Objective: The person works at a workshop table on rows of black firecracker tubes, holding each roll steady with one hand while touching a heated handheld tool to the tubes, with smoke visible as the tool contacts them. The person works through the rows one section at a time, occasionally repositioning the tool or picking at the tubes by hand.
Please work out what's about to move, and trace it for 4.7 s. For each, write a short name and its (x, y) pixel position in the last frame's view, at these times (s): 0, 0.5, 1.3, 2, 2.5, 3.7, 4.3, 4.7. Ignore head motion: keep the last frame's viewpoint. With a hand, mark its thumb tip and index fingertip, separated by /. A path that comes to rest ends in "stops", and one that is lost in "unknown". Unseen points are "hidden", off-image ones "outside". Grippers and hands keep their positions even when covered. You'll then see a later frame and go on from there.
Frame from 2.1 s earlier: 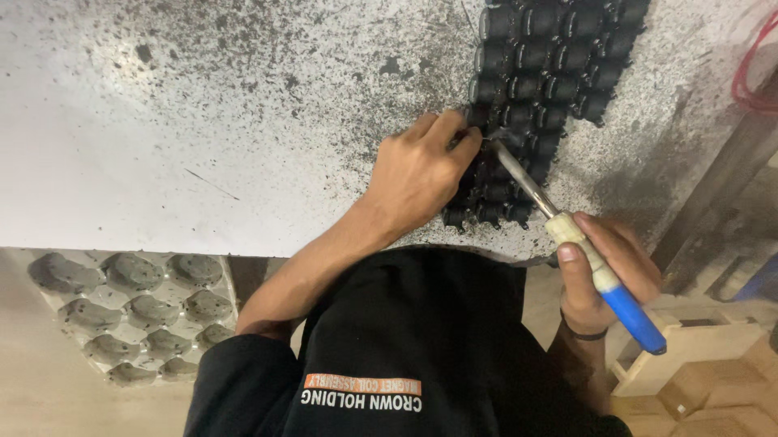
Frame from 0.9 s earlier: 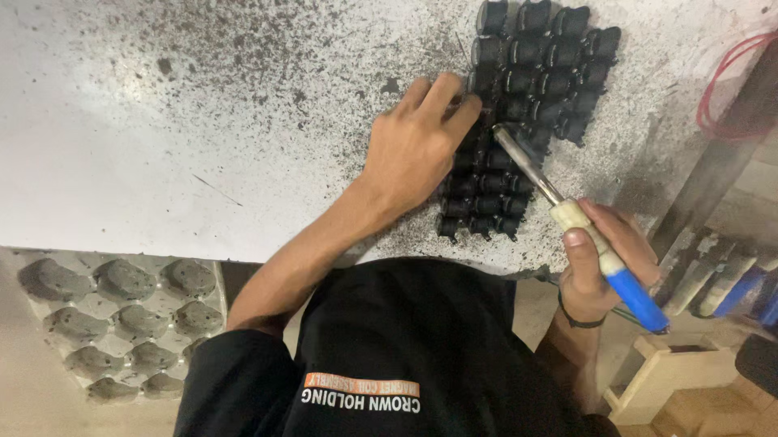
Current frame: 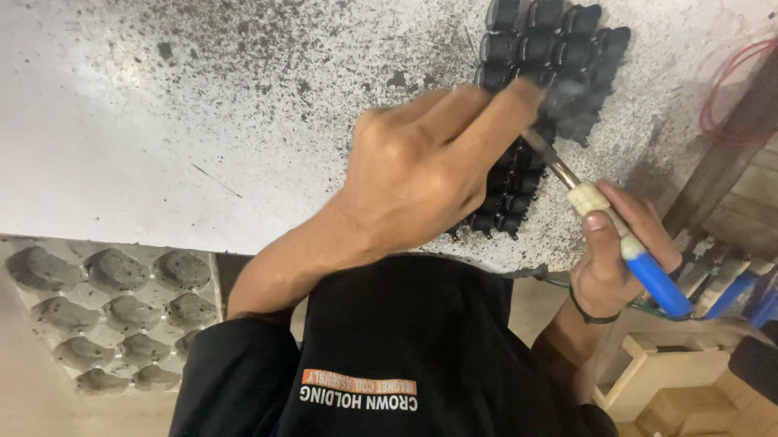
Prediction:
blue-handled soldering iron with tape wrap: (604, 218) (597, 205) (626, 175) (612, 164) (612, 164) (617, 134) (624, 150) (603, 168)
left hand: (463, 134)/(498, 106) (465, 109)/(483, 93) (519, 22)/outside (486, 78)/(498, 67) (479, 73)/(493, 63) (477, 42)/(491, 33) (464, 40)/(476, 29) (465, 68)/(484, 55)
right hand: (595, 215)/(620, 192) (580, 196)/(599, 170) (611, 170)/(630, 145) (585, 156)/(612, 121) (586, 152)/(609, 123) (597, 124)/(619, 100) (611, 143)/(629, 116) (584, 160)/(606, 133)

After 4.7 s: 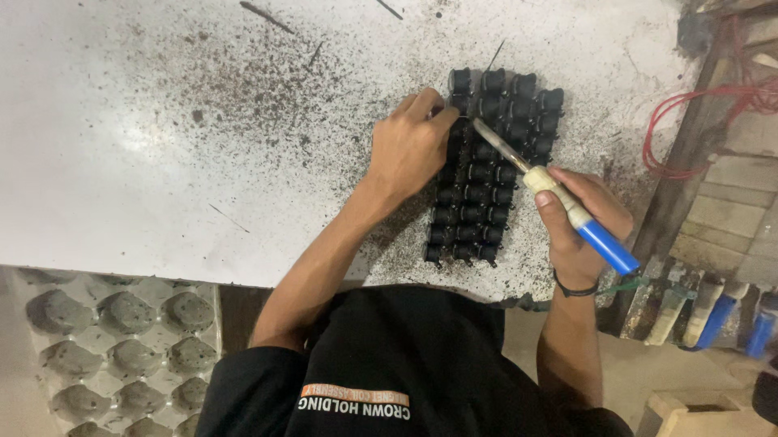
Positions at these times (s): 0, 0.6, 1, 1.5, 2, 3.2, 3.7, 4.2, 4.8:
blue-handled soldering iron with tape wrap: (557, 197) (554, 195) (566, 200) (606, 264) (561, 197) (570, 198) (610, 291) (692, 375) (747, 378)
thin solder wire: hidden hidden hidden hidden hidden hidden hidden (361, 269) (510, 337)
left hand: (438, 124)/(452, 113) (449, 113)/(453, 105) (456, 110)/(455, 102) (435, 97)/(442, 91) (453, 100)/(452, 92) (456, 102)/(454, 93) (448, 73)/(450, 53) (397, 130)/(405, 132) (498, 332)/(512, 333)
right hand: (539, 191)/(556, 168) (536, 186)/(550, 162) (547, 192)/(565, 173) (584, 251)/(597, 233) (538, 186)/(552, 165) (547, 184)/(559, 164) (595, 279)/(614, 262) (701, 390)/(695, 367) (757, 401)/(746, 374)

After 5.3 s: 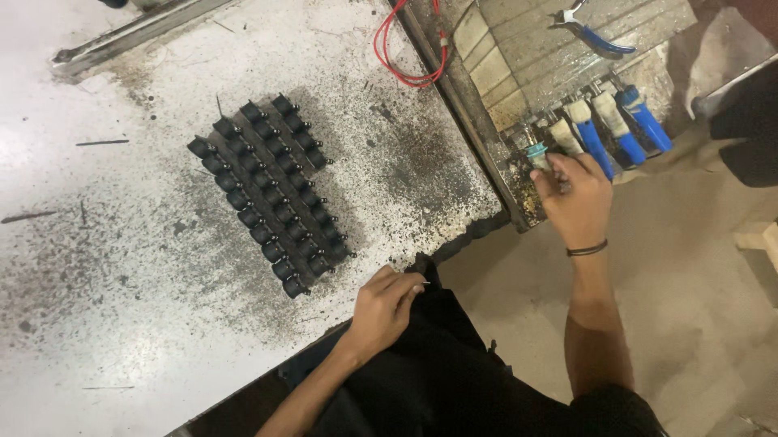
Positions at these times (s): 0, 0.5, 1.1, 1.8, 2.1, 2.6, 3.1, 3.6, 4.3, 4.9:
cream-handled soldering iron: (563, 134) (565, 137) (485, 248) (385, 258) (387, 288) (373, 297) (364, 302) (367, 300) (371, 297) (356, 279)
thin solder wire: (424, 284) (423, 283) (457, 282) (407, 278) (302, 284) (308, 283) hidden hidden hidden (299, 263)
left hand: (417, 288)/(423, 282) (413, 289)/(420, 281) (447, 288)/(453, 283) (401, 290)/(407, 274) (288, 298)/(291, 282) (308, 297)/(304, 281) (302, 300)/(304, 278) (307, 302)/(303, 281) (302, 292)/(304, 276) (294, 279)/(292, 264)
right hand: (539, 174)/(552, 158) (563, 150)/(575, 144) (501, 263)/(505, 245) (446, 267)/(414, 229) (420, 284)/(405, 263) (403, 294)/(394, 275) (398, 300)/(389, 281) (404, 299)/(398, 279) (411, 290)/(404, 272) (393, 276)/(392, 255)

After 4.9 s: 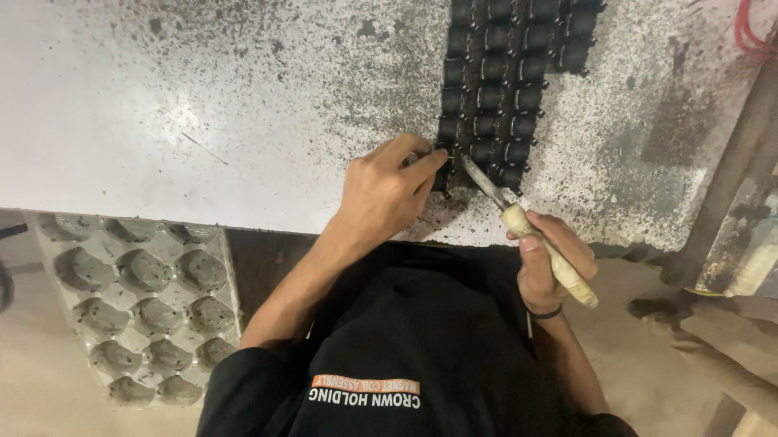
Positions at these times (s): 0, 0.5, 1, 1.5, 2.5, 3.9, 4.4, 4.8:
cream-handled soldering iron: (519, 223) (516, 223) (524, 222) (521, 219) (526, 196) (583, 180) (535, 169) (535, 162)
thin solder wire: (450, 158) hidden hidden hidden hidden (471, 134) (460, 103) hidden
left hand: (431, 169)/(443, 154) (426, 165)/(447, 152) (435, 167)/(446, 152) (436, 162)/(445, 150) (441, 137)/(454, 125) (455, 143)/(460, 131) (431, 112)/(452, 98) (442, 112)/(449, 104)
right hand: (530, 238)/(538, 215) (528, 236)/(530, 213) (532, 237)/(538, 216) (534, 235)/(543, 215) (535, 209)/(539, 186) (594, 197)/(601, 177) (543, 182)/(547, 158) (549, 174)/(552, 153)

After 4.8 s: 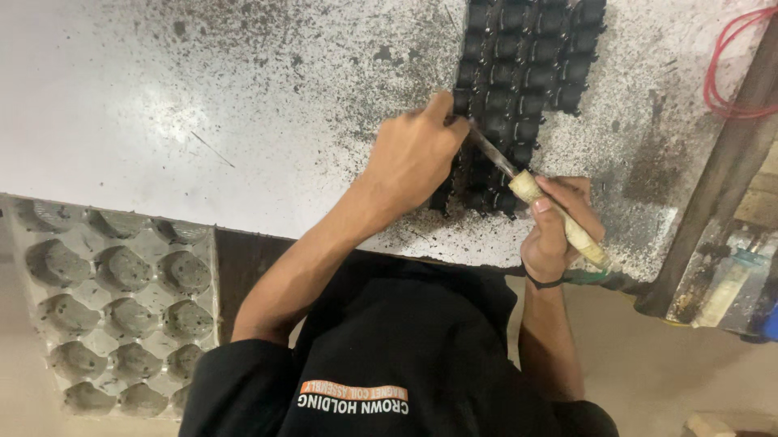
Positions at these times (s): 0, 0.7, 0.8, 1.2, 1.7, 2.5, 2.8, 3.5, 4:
cream-handled soldering iron: (528, 189) (538, 186) (527, 188) (566, 183) (534, 169) (533, 164) (543, 162) (546, 163) (540, 146)
left hand: (445, 135)/(452, 129) (451, 131)/(457, 126) (448, 133)/(458, 124) (446, 131)/(461, 119) (441, 107)/(464, 90) (452, 107)/(458, 100) (457, 108)/(461, 104) (459, 99)/(462, 94) (448, 65)/(480, 40)
right hand: (540, 201)/(544, 182) (549, 200)/(549, 179) (543, 199)/(543, 177) (578, 196)/(580, 176) (544, 183)/(551, 162) (546, 175)/(550, 159) (551, 177)/(555, 157) (564, 179)/(568, 158) (552, 158)/(556, 138)

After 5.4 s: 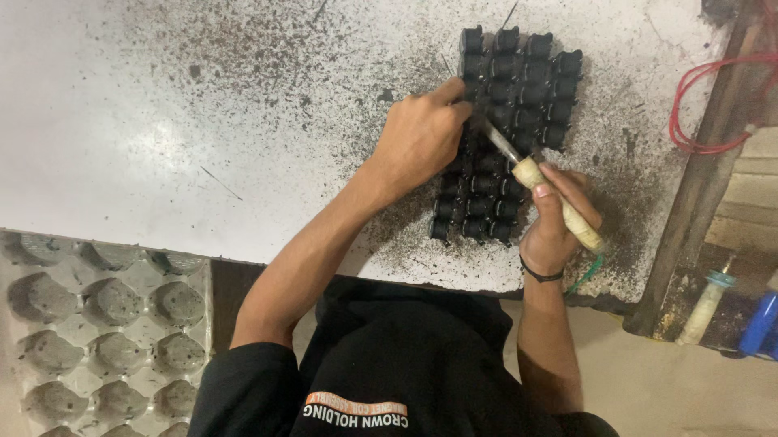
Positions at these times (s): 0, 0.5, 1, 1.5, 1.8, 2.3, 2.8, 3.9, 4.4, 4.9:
cream-handled soldering iron: (530, 175) (538, 189) (526, 193) (550, 157) (535, 153) (533, 149) (530, 150) (550, 124) (538, 116) (545, 118)
thin solder wire: hidden hidden hidden hidden (476, 83) hidden hidden hidden (339, 252) (339, 256)
left hand: (450, 118)/(460, 113) (453, 131)/(456, 121) (449, 145)/(453, 138) (481, 94)/(511, 89) (449, 90)/(468, 76) (461, 89)/(468, 90) (462, 97)/(460, 97) (477, 39)/(498, 23) (467, 62)/(472, 61) (463, 71)/(462, 71)
right hand: (543, 188)/(546, 168) (552, 201)/(555, 182) (535, 204)/(538, 187) (579, 165)/(572, 149) (560, 170)/(556, 148) (555, 167)/(551, 147) (556, 170)/(552, 148) (568, 144)/(570, 125) (560, 136)/(556, 113) (567, 134)/(561, 114)

